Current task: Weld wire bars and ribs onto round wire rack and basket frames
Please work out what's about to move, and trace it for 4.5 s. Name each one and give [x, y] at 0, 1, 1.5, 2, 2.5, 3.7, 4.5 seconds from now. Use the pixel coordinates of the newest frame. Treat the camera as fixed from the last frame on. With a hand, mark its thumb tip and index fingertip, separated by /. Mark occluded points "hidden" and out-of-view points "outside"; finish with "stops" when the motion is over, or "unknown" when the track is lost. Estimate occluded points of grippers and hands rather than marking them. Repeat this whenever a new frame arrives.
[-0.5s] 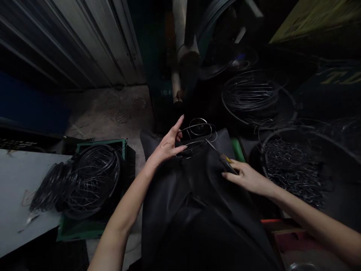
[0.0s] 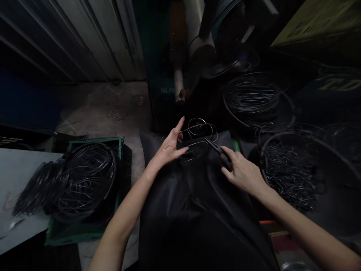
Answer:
round wire rack: [197, 137] [189, 141] [191, 139] [194, 140] [192, 141] [196, 147] [198, 147]
needle-nose pliers with dark and yellow handles: [221, 153] [220, 154] [222, 153] [226, 148] [224, 154] [226, 166] [225, 163]
left hand: [190, 148]/[181, 118] [190, 150]/[184, 121] [188, 150]/[185, 129] [189, 152]/[186, 129] [189, 154]/[187, 129] [188, 157]/[192, 138] [188, 153]/[187, 153]
right hand: [222, 166]/[222, 149] [222, 169]/[215, 153] [226, 169]/[216, 152] [233, 157]/[226, 143] [230, 170]/[218, 152] [228, 186]/[219, 166] [229, 175]/[226, 158]

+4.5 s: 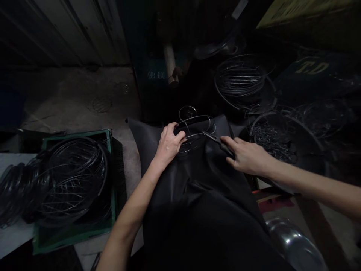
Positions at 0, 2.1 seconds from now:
round wire rack: [195, 131] [182, 126]
needle-nose pliers with dark and yellow handles: [221, 145] [245, 147]
left hand: [185, 138]/[184, 139] [159, 131]/[151, 119]
right hand: [226, 155]/[221, 140] [241, 156]/[240, 153]

